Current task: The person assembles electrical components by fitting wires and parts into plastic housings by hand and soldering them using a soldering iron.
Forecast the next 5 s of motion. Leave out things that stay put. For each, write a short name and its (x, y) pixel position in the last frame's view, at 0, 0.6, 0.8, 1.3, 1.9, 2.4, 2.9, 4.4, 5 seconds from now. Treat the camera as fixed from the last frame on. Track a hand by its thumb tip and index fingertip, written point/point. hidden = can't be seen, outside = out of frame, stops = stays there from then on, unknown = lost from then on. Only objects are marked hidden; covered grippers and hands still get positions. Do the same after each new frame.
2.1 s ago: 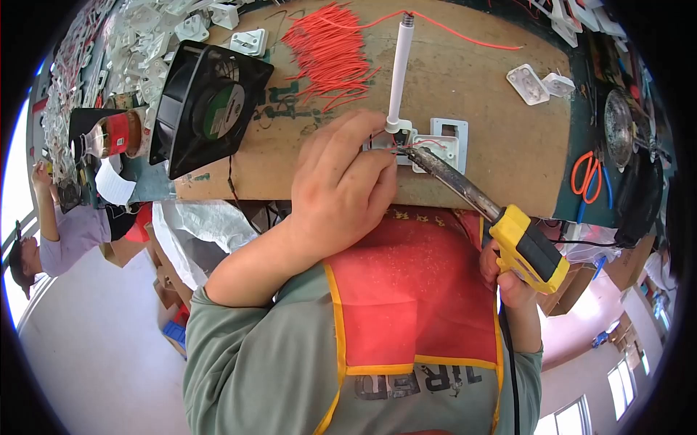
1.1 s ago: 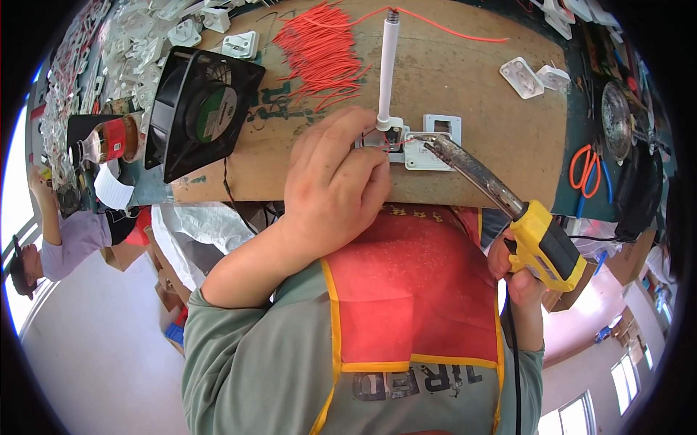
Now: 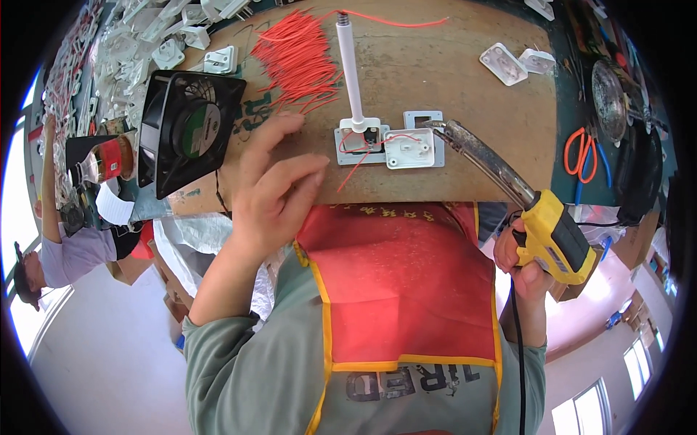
yellow soldering gun: (551, 229) (541, 245) (537, 251) (532, 255) (532, 255) (531, 256) (531, 254) (602, 242) (626, 196)
left hand: (314, 173)/(317, 159) (391, 158)/(390, 150) (393, 156)/(391, 147) (394, 153)/(394, 147) (395, 152)/(393, 148) (395, 154)/(394, 149) (395, 154)/(394, 149) (391, 154)/(388, 152) (388, 157)/(385, 152)
right hand: (535, 280)/(517, 211) (525, 291)/(513, 235) (513, 286)/(507, 269) (507, 287)/(504, 263) (506, 287)/(502, 265) (503, 285)/(500, 268) (503, 287)/(501, 268) (577, 272)/(576, 211) (609, 209)/(609, 178)

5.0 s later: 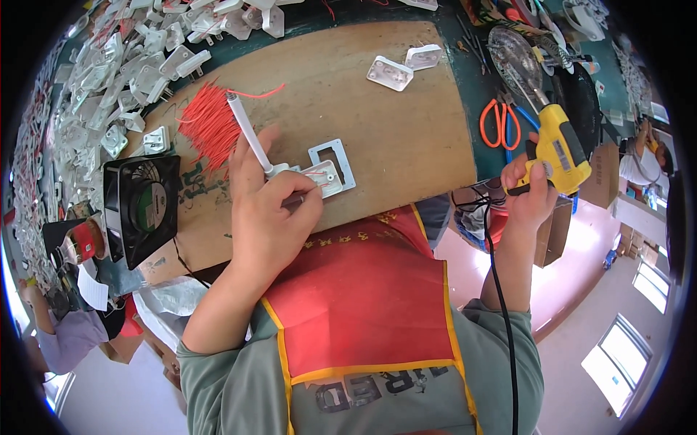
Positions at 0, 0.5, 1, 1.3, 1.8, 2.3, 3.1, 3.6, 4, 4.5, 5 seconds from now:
yellow soldering gun: (558, 144) (551, 140) (544, 135) (539, 132) (488, 125) (489, 124) (483, 131) (519, 139) (521, 153) (519, 135) (508, 126)
white switch housing with tube and red wires: (265, 161) (265, 161) (265, 161) (273, 158) (245, 193) (195, 336) hidden hidden hidden hidden hidden
white plug housing: (323, 178) (323, 178) (323, 178) (318, 181) (311, 217) (194, 326) hidden hidden hidden hidden hidden
white plug housing: hidden hidden hidden hidden hidden (192, 65) (192, 65) (182, 70) (207, 61) (351, 143) (351, 143)
left hand: (306, 194)/(301, 191) (306, 194)/(302, 193) (311, 191)/(306, 185) (319, 202)/(307, 168) (308, 229)/(283, 200) (205, 331)/(182, 329) (152, 316)/(153, 317) (168, 86)/(162, 73) (195, 72)/(198, 64) (181, 23)/(155, 16) (129, 73)/(104, 57)

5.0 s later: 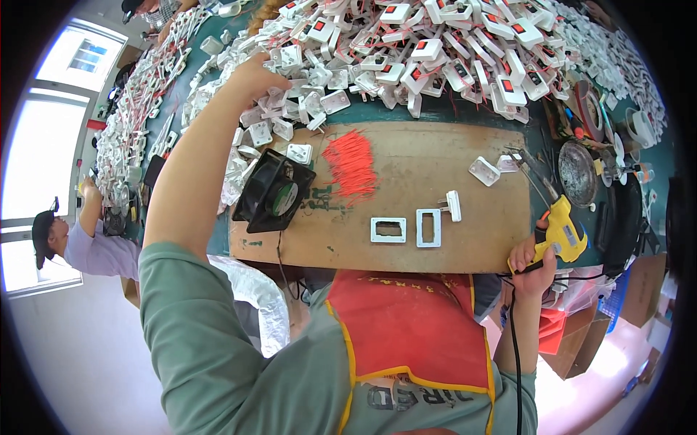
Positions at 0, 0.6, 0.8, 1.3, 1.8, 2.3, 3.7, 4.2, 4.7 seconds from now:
handful of white plug housings: (272, 85) (347, 74) (451, 149) (474, 169) stops
handful of white plug housings: hidden hidden hidden hidden (231, 116) (216, 106) (442, 143) stops
handful of white plug housings: hidden hidden hidden hidden hidden hidden (238, 152) (246, 125) (251, 70)
left hand: (290, 85)/(267, 58) (354, 104)/(352, 64) (436, 163)/(449, 115) (227, 84)/(200, 95) (248, 103)/(231, 96) (224, 92)/(205, 88) (265, 138)/(238, 118) (260, 139)/(249, 122) (269, 76)/(263, 65)

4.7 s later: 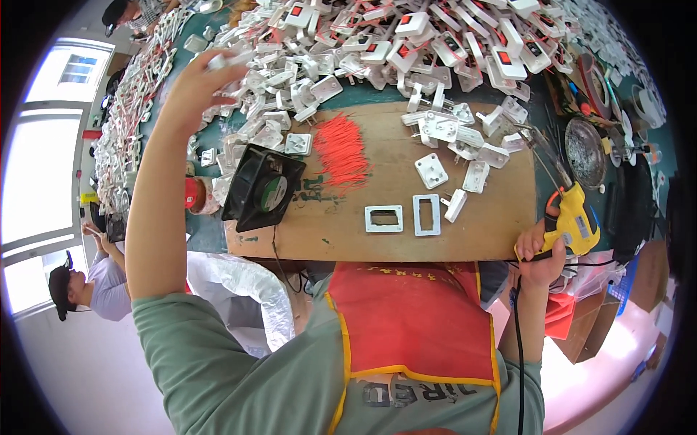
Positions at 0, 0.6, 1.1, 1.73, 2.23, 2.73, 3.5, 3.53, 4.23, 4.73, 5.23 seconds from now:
handful of white plug housings: (229, 65) (430, 92) (430, 92) (430, 92) hidden hidden hidden hidden hidden hidden hidden
handful of white plug housings: hidden hidden hidden (233, 109) (466, 111) (449, 119) (449, 119) (449, 119) (449, 119) hidden hidden
white plug housing: hidden hidden hidden hidden hidden hidden hidden hidden (418, 67) (406, 142) (411, 210)
left hand: (245, 69)/(240, 58) (269, 100)/(286, 51) (236, 167)/(261, 120) (241, 127)/(244, 96) (442, 117)/(485, 99) (275, 128)/(298, 85) (270, 110)/(283, 84) (268, 107)/(282, 80) (412, 81)/(412, 54) (396, 166)/(387, 132) (399, 232)/(397, 214)

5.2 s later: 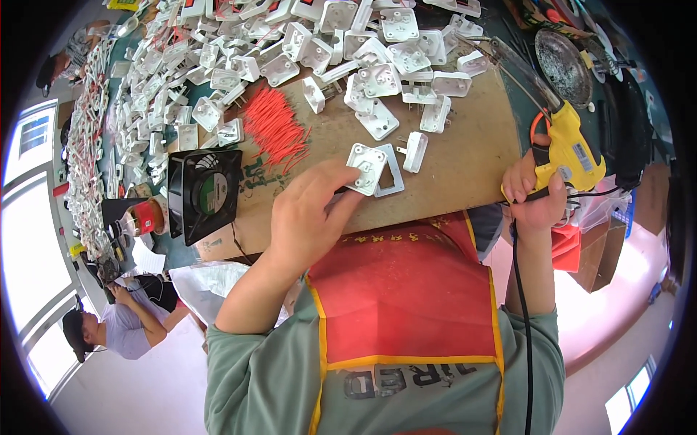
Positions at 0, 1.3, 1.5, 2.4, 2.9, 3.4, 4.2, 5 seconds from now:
yellow soldering gun: (571, 145) (571, 145) (572, 143) (568, 134) (565, 130) (562, 132) (560, 128) (570, 130)
white switch housing with tube and red wires: hidden hidden hidden hidden hidden hidden outside (330, 181)
left hand: (359, 197)/(349, 178) (359, 172)/(359, 163) (359, 171)/(357, 160) outside unknown
right hand: (563, 175)/(532, 134) (563, 176)/(531, 134) (564, 178)/(532, 132) (566, 160)/(540, 126) (560, 158)/(534, 124) (557, 160)/(531, 126) (554, 155)/(528, 123) (565, 156)/(534, 119)

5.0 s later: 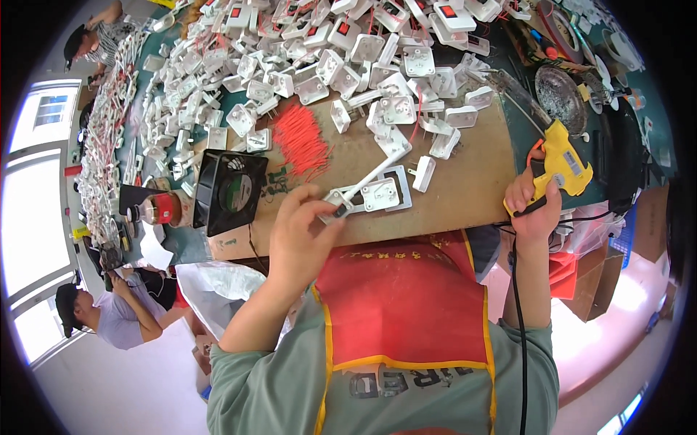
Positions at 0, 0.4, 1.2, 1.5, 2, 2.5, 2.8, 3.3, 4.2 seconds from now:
white switch housing with tube and red wires: (346, 197) (362, 192) (346, 178) (345, 180) (345, 178) (338, 186) (342, 187) stops
left hand: (337, 225)/(328, 211) (363, 202)/(362, 180) (348, 189)/(338, 171) (343, 210)/(340, 204) (345, 204)/(341, 201) (338, 206)/(333, 204) (334, 208)/(328, 203) (334, 216)/(327, 210) (321, 218)/(339, 203)

